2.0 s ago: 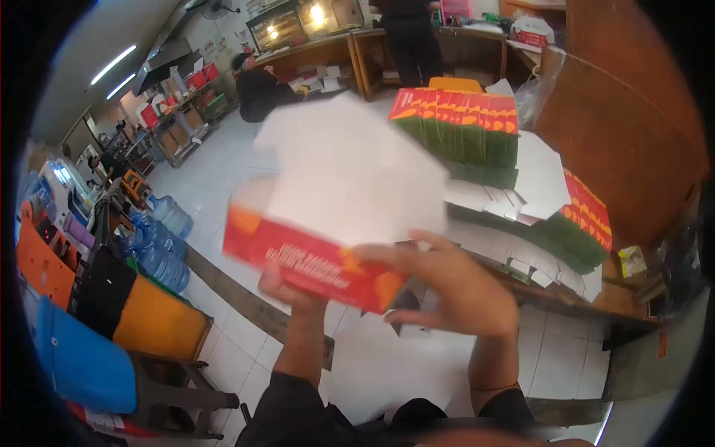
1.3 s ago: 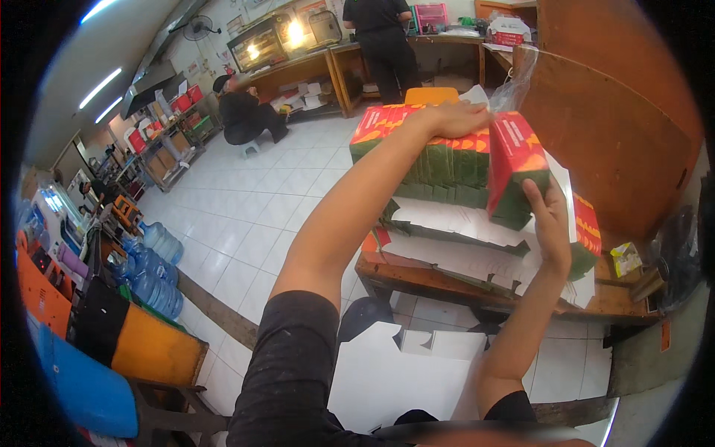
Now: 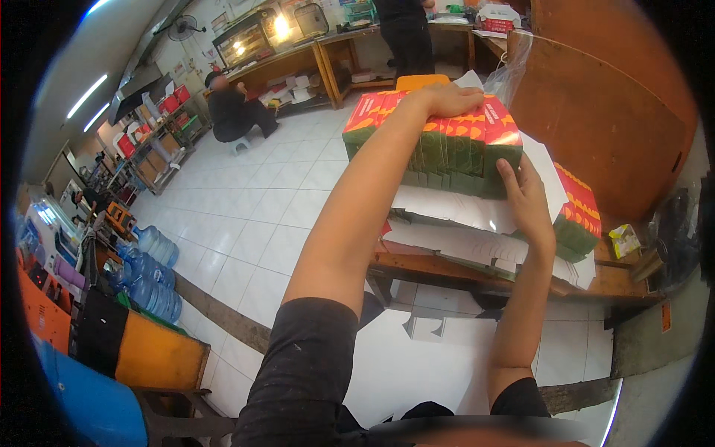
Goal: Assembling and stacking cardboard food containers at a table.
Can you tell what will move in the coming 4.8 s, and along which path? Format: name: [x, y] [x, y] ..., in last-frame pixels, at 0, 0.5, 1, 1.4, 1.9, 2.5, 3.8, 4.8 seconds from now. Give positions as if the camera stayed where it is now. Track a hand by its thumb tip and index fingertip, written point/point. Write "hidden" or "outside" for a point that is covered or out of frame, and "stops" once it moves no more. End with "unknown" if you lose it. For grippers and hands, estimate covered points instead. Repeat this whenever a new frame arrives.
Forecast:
right hand: [500, 160]/[498, 154] [500, 157]/[500, 150] [501, 159]/[497, 153] [492, 176]/[504, 152] [489, 170]/[504, 160] [502, 159]/[496, 155] [489, 141]/[487, 145] [487, 135]/[487, 140]

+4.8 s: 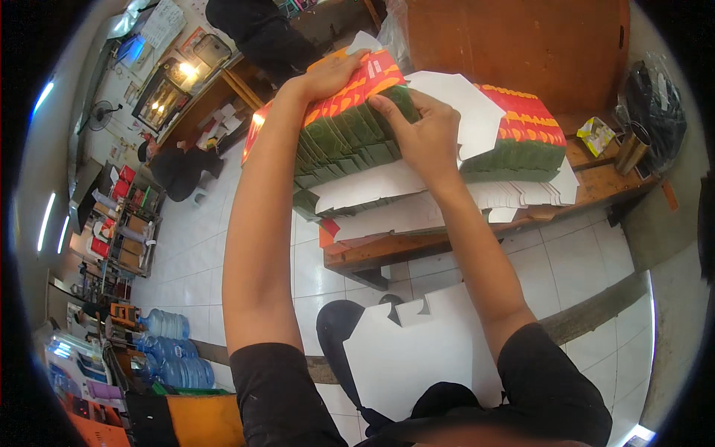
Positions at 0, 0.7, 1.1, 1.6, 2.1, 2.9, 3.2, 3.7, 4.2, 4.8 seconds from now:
red and green cardboard food box: [391, 89] [397, 91] [396, 93] [393, 93] [393, 88] [383, 92] [378, 94] [378, 92] [371, 95] [374, 87]
left hand: [359, 61]/[370, 48] [357, 61]/[368, 48] [356, 61]/[366, 51] [363, 63]/[372, 48] [362, 62]/[371, 47] [363, 63]/[368, 47] [361, 62]/[367, 52] [366, 68]/[372, 59] [362, 63]/[365, 54] [456, 203]/[451, 158]
right hand: [374, 97]/[383, 100] [416, 145]/[420, 125] [416, 139]/[422, 129] [396, 118]/[420, 148] [381, 104]/[382, 98] [380, 101]/[368, 120] [393, 96]/[380, 104] [358, 53]/[363, 61] [368, 96]/[390, 74] [467, 312]/[469, 283]

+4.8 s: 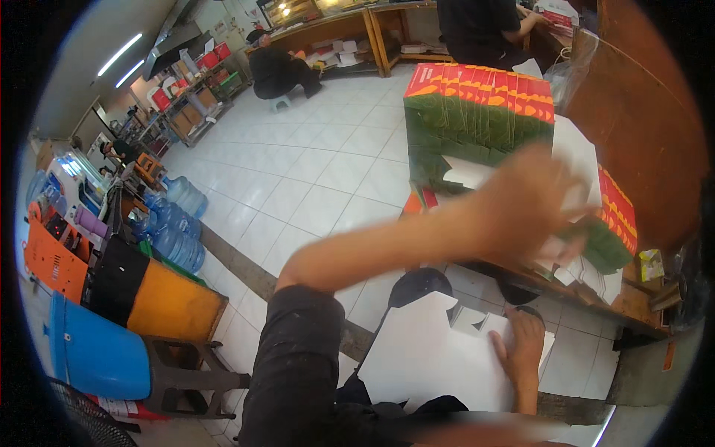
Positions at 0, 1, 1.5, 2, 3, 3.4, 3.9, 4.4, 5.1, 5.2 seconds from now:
red and green cardboard food box: [447, 358] [449, 360] [451, 363] [369, 270] [352, 262] [350, 261] [348, 282] [369, 269] [345, 274] [337, 279]
left hand: [567, 243]/[587, 210] [450, 349]/[464, 342] [411, 338]/[411, 337] [329, 303]/[347, 270] [348, 297]/[365, 270] [365, 301]/[379, 282] [399, 300]/[403, 290] [387, 289]/[396, 282] [370, 301]/[375, 291] [368, 308]/[372, 293]
right hand: [493, 337]/[510, 314] [489, 364]/[504, 356] [527, 367]/[547, 328] [409, 356]/[395, 361] [420, 324]/[400, 318] [423, 318]/[400, 311] [423, 310]/[412, 293] [422, 309]/[400, 297] [401, 312]/[378, 297] [398, 311]/[375, 298]

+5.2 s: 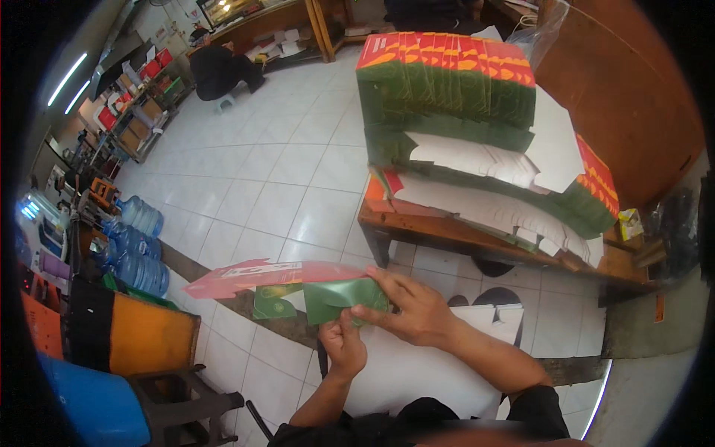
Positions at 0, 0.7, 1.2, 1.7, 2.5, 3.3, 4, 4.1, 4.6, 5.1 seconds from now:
red and green cardboard food box: [304, 291] [308, 289] [363, 299] [393, 281] [381, 287] [355, 323] [314, 300] [331, 296] [321, 282] [319, 290]
left hand: [344, 315]/[345, 297] [321, 339]/[313, 329] [346, 366]/[350, 358] [362, 359]/[368, 346] [368, 368]/[352, 361] [356, 380]/[345, 345] [299, 348]/[262, 303] [341, 346]/[328, 321] [347, 354]/[345, 334] [348, 343]/[345, 340]
right hand: [378, 313]/[350, 306] [391, 333]/[372, 310] [405, 329]/[392, 301] [408, 332]/[408, 300] [401, 318]/[403, 292] [378, 348]/[355, 322] [393, 267]/[388, 253] [409, 263]/[415, 212] [371, 355]/[374, 347] [365, 342]/[348, 331]

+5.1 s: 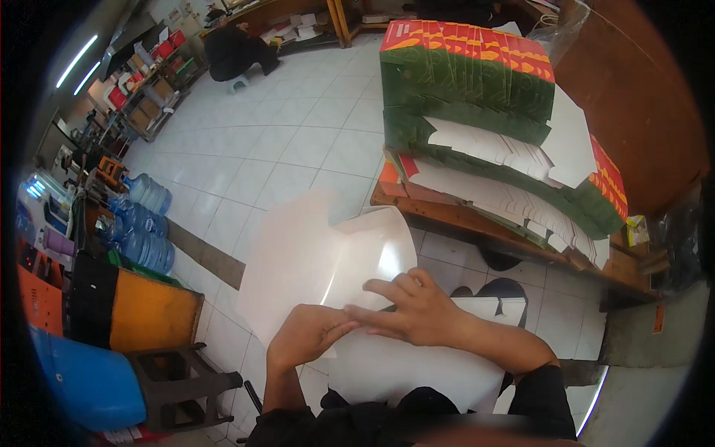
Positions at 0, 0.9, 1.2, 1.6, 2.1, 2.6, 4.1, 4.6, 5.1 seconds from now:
red and green cardboard food box: [330, 268] [355, 250] [371, 252] [321, 282] [504, 102] [558, 112] [550, 94] [544, 91] [530, 81]
left hand: [355, 324]/[353, 321] [357, 317]/[340, 310] [370, 315]/[367, 295] [349, 322]/[315, 280] [224, 148]/[326, 66] [533, 50]/[525, 49] [530, 54]/[512, 46] [528, 56]/[517, 46] [521, 47]/[508, 45]
right hand: [373, 324]/[358, 311] [393, 327]/[404, 317] [395, 325]/[402, 316] [402, 354]/[383, 323] [545, 276]/[559, 260] [584, 128]/[576, 109] [552, 150]/[550, 112] [575, 96]/[575, 73] [534, 62]/[526, 61]

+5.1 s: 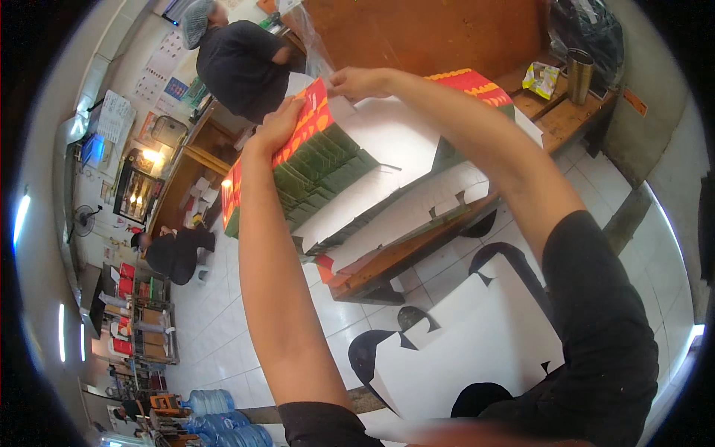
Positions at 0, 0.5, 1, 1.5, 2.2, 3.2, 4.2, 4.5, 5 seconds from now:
red and green cardboard food box: [469, 341] [469, 341] [469, 341] [469, 341] [470, 360] [484, 379] [289, 394] [303, 384] [322, 380]
left hand: [299, 98]/[300, 100] [300, 98]/[297, 95] [296, 100]/[297, 99] [256, 151]/[237, 135] [456, 374]/[455, 363] [416, 385]/[410, 390] [322, 398]/[310, 383] [327, 386]/[320, 370] [343, 383]/[338, 359]
right hand: [319, 94]/[319, 96] [305, 125]/[314, 86] [308, 104]/[316, 58] [559, 310]/[624, 321] [500, 312]/[491, 297] [504, 327]/[509, 321] [389, 376]/[356, 394] [405, 378]/[373, 386] [386, 361]/[350, 371]

